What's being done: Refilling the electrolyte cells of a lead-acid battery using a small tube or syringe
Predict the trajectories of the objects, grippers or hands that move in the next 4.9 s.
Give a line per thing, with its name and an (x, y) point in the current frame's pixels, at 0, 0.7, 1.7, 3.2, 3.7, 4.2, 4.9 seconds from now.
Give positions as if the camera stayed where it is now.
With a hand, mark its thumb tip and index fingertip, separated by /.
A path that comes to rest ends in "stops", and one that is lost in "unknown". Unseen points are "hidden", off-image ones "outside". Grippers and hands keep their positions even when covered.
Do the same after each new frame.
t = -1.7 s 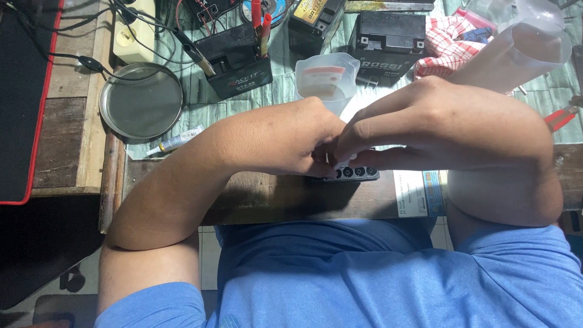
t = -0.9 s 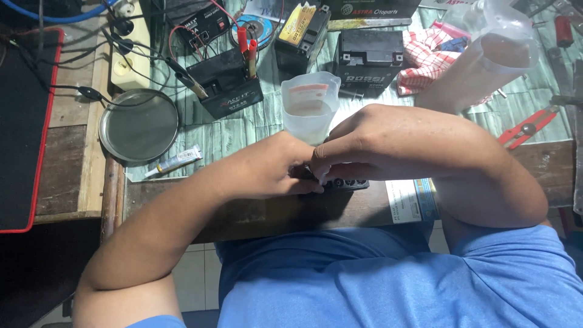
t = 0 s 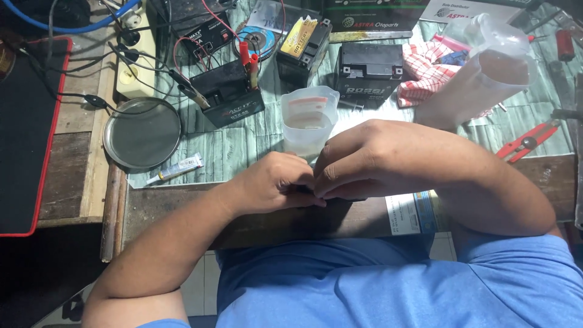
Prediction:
small clear syringe with white plunger: hidden hidden (320, 193) (322, 190) (328, 183) (322, 187) (323, 186)
left hand: (322, 205)/(322, 200) (321, 207)/(319, 200) (321, 206)/(325, 198) (321, 206)/(324, 196) (321, 207)/(322, 195) (301, 181)/(317, 182) (310, 189)/(320, 184)
right hand: (330, 197)/(315, 196) (328, 203)/(314, 197) (329, 192)/(324, 189) (331, 208)/(324, 175) (326, 197)/(302, 170) (326, 200)/(297, 168) (321, 197)/(291, 169)

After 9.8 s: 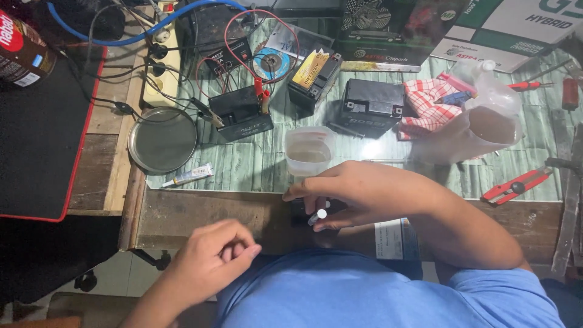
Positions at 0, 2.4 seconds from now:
left hand: (255, 253)/(246, 260) (310, 221)/(304, 218)
right hand: (316, 230)/(288, 201) (384, 320)/(383, 321)

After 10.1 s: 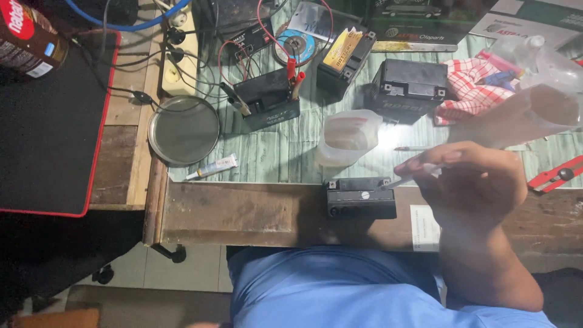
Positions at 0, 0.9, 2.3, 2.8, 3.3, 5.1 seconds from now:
small clear syringe with white plunger: (412, 176) (366, 211) (346, 220) stops
left hand: outside (237, 319)/(244, 314) unknown
right hand: (414, 168)/(447, 161) (363, 214)/(378, 207) (342, 219)/(338, 208) (345, 218)/(343, 204) (339, 228)/(338, 204) unknown

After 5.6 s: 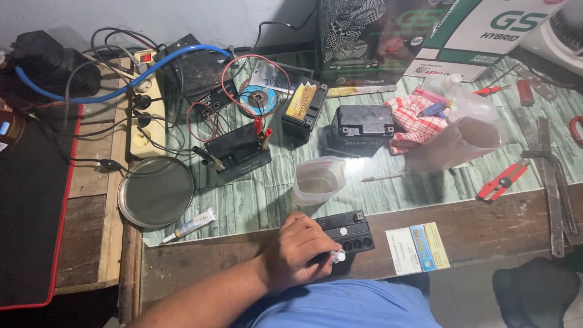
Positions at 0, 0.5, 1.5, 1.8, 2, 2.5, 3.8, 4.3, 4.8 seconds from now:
left hand: (332, 250)/(335, 249) (332, 251)/(336, 249) (335, 254)/(328, 238) (331, 255)/(325, 238) (330, 255)/(324, 238) (330, 255)/(323, 247) unknown

